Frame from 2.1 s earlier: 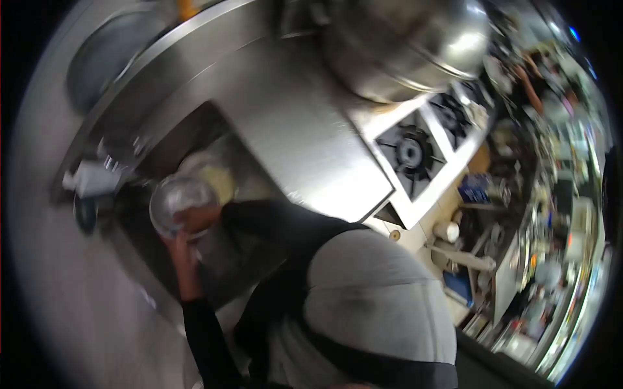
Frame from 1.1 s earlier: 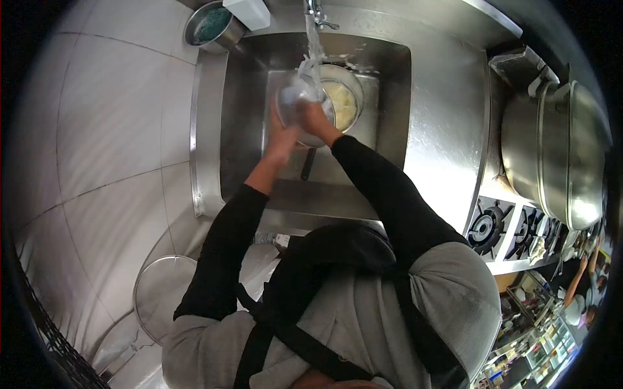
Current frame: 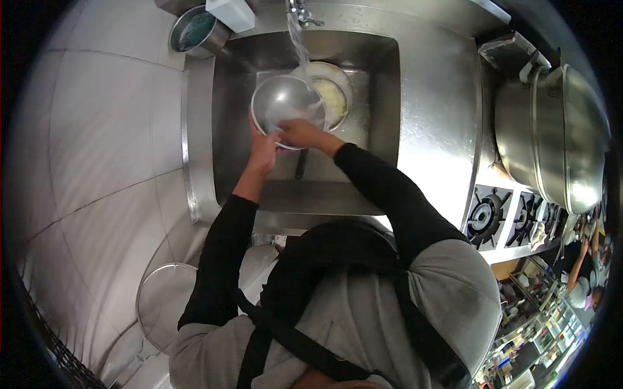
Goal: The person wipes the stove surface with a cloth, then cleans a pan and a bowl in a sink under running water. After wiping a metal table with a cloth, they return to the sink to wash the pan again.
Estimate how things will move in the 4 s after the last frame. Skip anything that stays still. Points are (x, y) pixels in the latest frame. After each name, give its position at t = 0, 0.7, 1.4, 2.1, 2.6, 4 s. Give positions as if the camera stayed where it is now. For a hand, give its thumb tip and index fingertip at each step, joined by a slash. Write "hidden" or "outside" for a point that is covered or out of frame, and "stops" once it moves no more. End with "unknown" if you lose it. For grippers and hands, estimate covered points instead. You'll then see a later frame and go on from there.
small steel bowl: (288, 111) (300, 114) (293, 110) (291, 111) (300, 115) (335, 82)
blue-green sponge: (276, 130) (289, 97) (280, 101) (290, 96) (287, 110) (365, 74)
left hand: (281, 135)/(261, 112) (294, 138)/(271, 111) (287, 134)/(261, 107) (283, 138)/(260, 106) (293, 135)/(269, 114) (313, 47)/(309, 48)
right hand: (280, 128)/(283, 118) (280, 105)/(285, 97) (286, 118)/(288, 108) (283, 112)/(289, 98) (282, 117)/(287, 108) (361, 90)/(364, 75)

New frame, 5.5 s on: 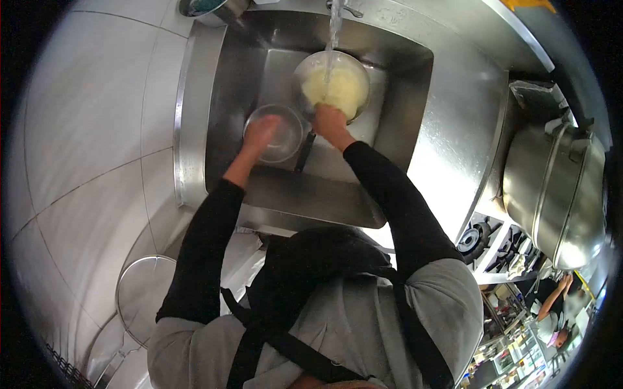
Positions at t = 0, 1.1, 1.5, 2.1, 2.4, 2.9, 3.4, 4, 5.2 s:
small steel bowl: (275, 134) (281, 161) (281, 161) (281, 161) (281, 161) (281, 161) (281, 161) (278, 128) (285, 172)
steel mixing bowl: (332, 86) (300, 80) (294, 105) (258, 95) (261, 124) (351, 106) (302, 104) (388, 113) (472, 227)
blue-green sponge: (317, 110) (301, 84) (316, 102) (306, 132) (207, 12) outside stops
left hand: (280, 123)/(277, 119) (278, 74)/(261, 59) (266, 110)/(269, 112) (253, 121)/(246, 114) (254, 144)/(243, 132) (330, 50)/(334, 34) (276, 117)/(279, 113) (265, 147)/(267, 135) (162, 80)/(160, 60)
right hand: (317, 119)/(322, 115) (301, 87)/(299, 74) (314, 121)/(311, 106) (315, 107)/(302, 106) (229, 2)/(223, 16) (367, 53)/(358, 53) (328, 101)/(322, 101) (417, 119)/(425, 95) (455, 199)/(453, 188)

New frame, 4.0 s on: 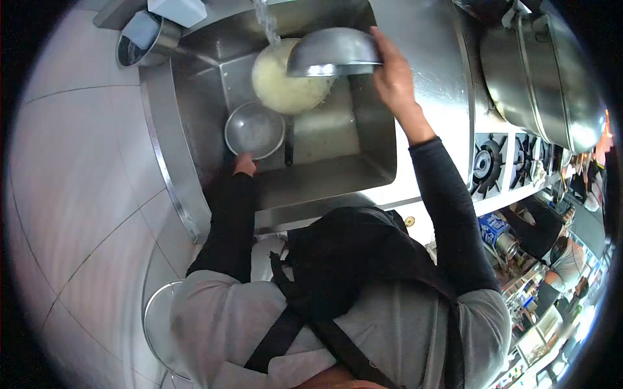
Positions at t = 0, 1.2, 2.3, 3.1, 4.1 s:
small steel bowl: (255, 130) (233, 122) (142, 253) (468, 122) (508, 185)
steel mixing bowl: (334, 53) (427, 89) (287, 65) (438, 102) (420, 83)
left hand: (252, 155)/(250, 143) (119, 118)/(111, 102) (136, 206)/(137, 220) (407, 101)/(389, 72) (370, 49)/(335, 41)
right hand: (375, 59)/(371, 33) (450, 122)/(443, 113) (327, 35)/(296, 15) (468, 117)/(454, 119) (467, 131)/(466, 116)

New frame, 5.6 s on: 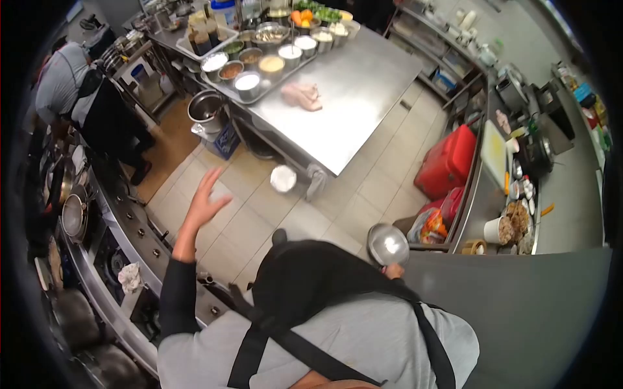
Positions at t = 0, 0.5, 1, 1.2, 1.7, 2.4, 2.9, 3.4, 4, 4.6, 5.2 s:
small steel bowl: (387, 244) (414, 177) (406, 92) hidden hidden hidden hidden hidden hidden hidden hidden
steel mixing bowl: (387, 247) (414, 179) (406, 93) hidden hidden hidden hidden hidden hidden hidden hidden
pinkish-white cloth: (302, 94) (351, 86) (290, 117) (287, 118) (282, 126) (358, 101) (267, 112) hidden hidden hidden hidden
left hand: (229, 200)/(220, 171) (349, 94)/(352, 81) (303, 117)/(292, 113) (301, 123)/(288, 116) (295, 129)/(283, 122) (361, 104)/(355, 105) (304, 296)/(295, 299) (292, 368)/(292, 374) outside outside outside
right hand: (387, 268)/(386, 270) (413, 192)/(413, 190) (404, 97)/(405, 98) (391, 90)/(387, 90) (381, 81)/(378, 83) (367, 105)/(360, 91) (279, 123)/(266, 108) (257, 244)/(250, 245) (223, 364)/(220, 364) outside outside

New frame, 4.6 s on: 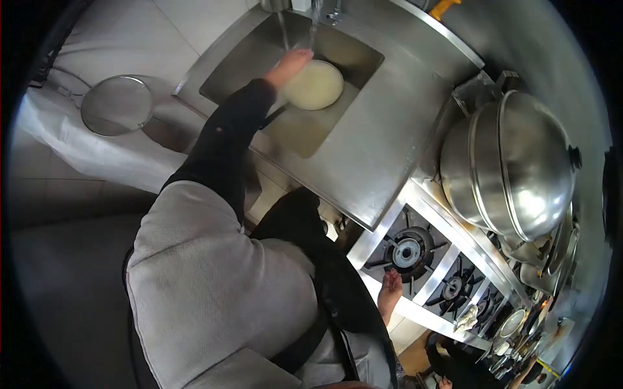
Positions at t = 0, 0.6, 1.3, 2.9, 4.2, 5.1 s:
frying pan with black handle: (313, 85) (312, 79) (318, 54) (309, 56) (297, 51) (298, 77)
blue-green sponge: hidden hidden hidden outside (293, 70) (284, 72)
left hand: (311, 58)/(310, 55) (305, 75)/(307, 75) (301, 36)/(306, 42) (317, 60)/(312, 58) (261, 84)/(257, 84) (259, 108)/(256, 105)
right hand: (388, 276)/(392, 271) (336, 175)/(342, 171) (306, 29)/(304, 25) (315, 38)/(313, 40) (293, 68)/(294, 66) (283, 73)/(289, 71)

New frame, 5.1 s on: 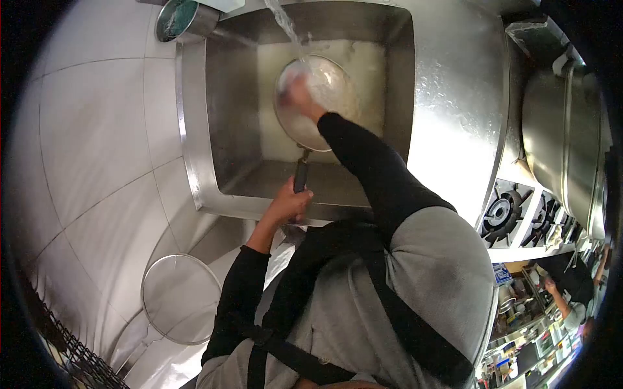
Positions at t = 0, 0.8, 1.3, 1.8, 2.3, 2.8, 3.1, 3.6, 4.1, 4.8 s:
frying pan with black handle: (315, 103) (284, 96) (295, 100) (301, 104) (282, 102) (273, 104) (305, 111) (324, 110) (310, 108) (299, 78)
blue-green sponge: (286, 95) (290, 119) (287, 99) (280, 97) (299, 112) (306, 125) (292, 57) (289, 80) (282, 146) (305, 135)
left hand: (311, 193)/(302, 186) (294, 191)/(286, 186) (302, 199)/(293, 194) (303, 199)/(295, 193) (288, 202)/(282, 196) (290, 197)/(283, 194) (306, 209)/(299, 200) (311, 204)/(306, 197) (284, 194)/(275, 195) (287, 169)/(277, 162)
right hand: (285, 95)/(288, 84) (284, 118)/(287, 103) (295, 98)/(300, 89) (291, 103)/(293, 95) (304, 116)/(306, 105) (309, 123)/(316, 115) (297, 69)/(298, 60) (295, 85)/(297, 77) (283, 127)/(265, 128) (305, 121)/(304, 128)

